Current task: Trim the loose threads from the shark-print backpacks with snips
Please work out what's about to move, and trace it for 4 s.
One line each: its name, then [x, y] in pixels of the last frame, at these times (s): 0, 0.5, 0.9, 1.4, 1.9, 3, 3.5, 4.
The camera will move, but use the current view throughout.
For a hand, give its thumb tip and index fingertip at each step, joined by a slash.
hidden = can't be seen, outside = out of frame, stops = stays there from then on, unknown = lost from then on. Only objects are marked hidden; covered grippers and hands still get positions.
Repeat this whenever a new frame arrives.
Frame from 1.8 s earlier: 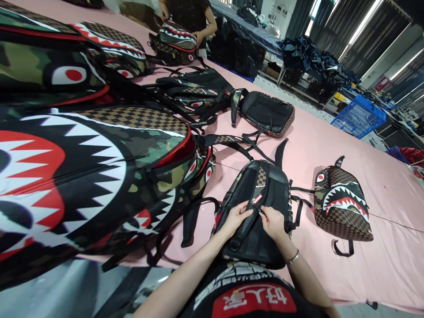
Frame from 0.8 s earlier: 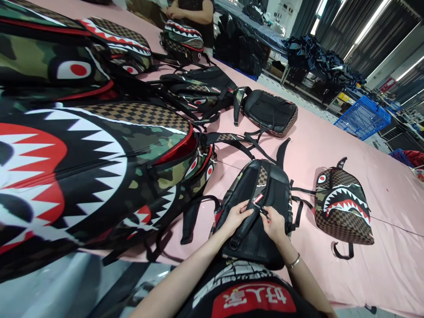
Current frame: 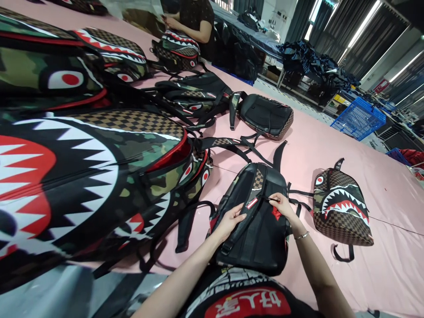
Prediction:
thread snips with red ribbon: [271, 200] [268, 201] [267, 204] [269, 199] [269, 192] [265, 190] [264, 190] [258, 194]
right hand: [271, 201]/[270, 199] [267, 204]/[266, 203] [266, 205]/[265, 204] [268, 201]/[267, 201] [266, 196]/[266, 195] [261, 192]/[262, 192] [263, 196]/[262, 195] [259, 201]/[256, 200]

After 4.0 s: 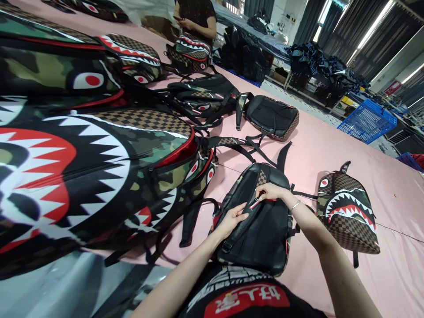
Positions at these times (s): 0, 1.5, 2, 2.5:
thread snips with red ribbon: [261, 193] [267, 209] stops
right hand: [261, 201]/[259, 200] [266, 211]/[266, 211] stops

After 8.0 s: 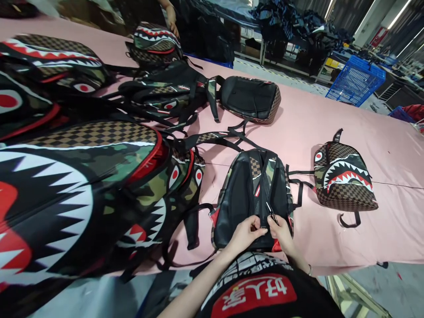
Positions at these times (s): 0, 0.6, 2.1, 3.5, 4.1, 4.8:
thread snips with red ribbon: [272, 215] [271, 217] [275, 205] [271, 218] stops
left hand: [266, 231]/[260, 230] [252, 225]/[253, 216] [252, 224]/[254, 218] [254, 223]/[255, 215] stops
right hand: [268, 218]/[270, 223] [275, 221]/[271, 214] [274, 208]/[272, 205] [277, 224]/[273, 218] stops

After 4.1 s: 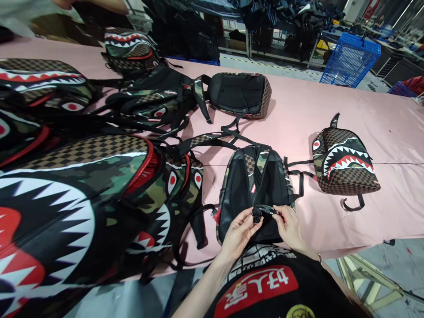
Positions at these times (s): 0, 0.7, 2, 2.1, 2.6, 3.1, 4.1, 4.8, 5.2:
thread snips with red ribbon: [271, 210] [269, 210] [291, 202] [290, 202] [268, 200] [264, 198] [269, 195] [273, 191] [266, 196]
left hand: [253, 219]/[254, 211] [255, 219]/[255, 210] [255, 221]/[254, 213] [255, 221]/[254, 214] [251, 220]/[254, 221] [257, 191]/[252, 195] [251, 192]/[252, 195] [256, 192]/[252, 191] [256, 197]/[253, 196]
right hand: [277, 215]/[273, 211] [274, 215]/[270, 210] [284, 198]/[284, 208] [284, 197]/[284, 208] [258, 203]/[263, 203] [256, 204]/[261, 204] [270, 197]/[269, 195] [274, 193]/[273, 191] [270, 195]/[267, 194]

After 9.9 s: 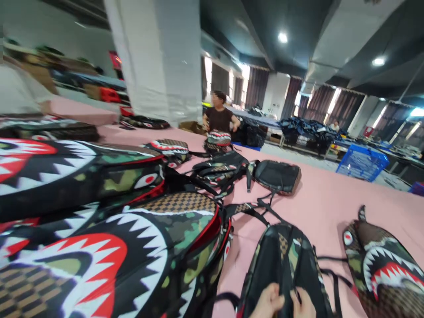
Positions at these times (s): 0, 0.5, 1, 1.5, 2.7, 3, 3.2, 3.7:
black-backed camo and checkered shark backpack: [284, 276] [291, 295] [290, 291] [291, 293] [292, 293] [293, 294] [293, 296] [289, 297]
thread snips with red ribbon: [297, 296] [311, 304] [303, 297] [315, 308] outside outside outside outside
left hand: [280, 271]/[281, 270] [289, 294]/[288, 289] [290, 294]/[288, 288] [285, 289]/[284, 285] [294, 290]/[300, 274] [261, 264]/[263, 258] [287, 289]/[287, 278] [296, 299]/[300, 301]
right hand: [291, 280]/[290, 279] [307, 305]/[307, 298] [307, 302]/[305, 301] [314, 305]/[312, 305] [356, 317]/outside outside outside outside

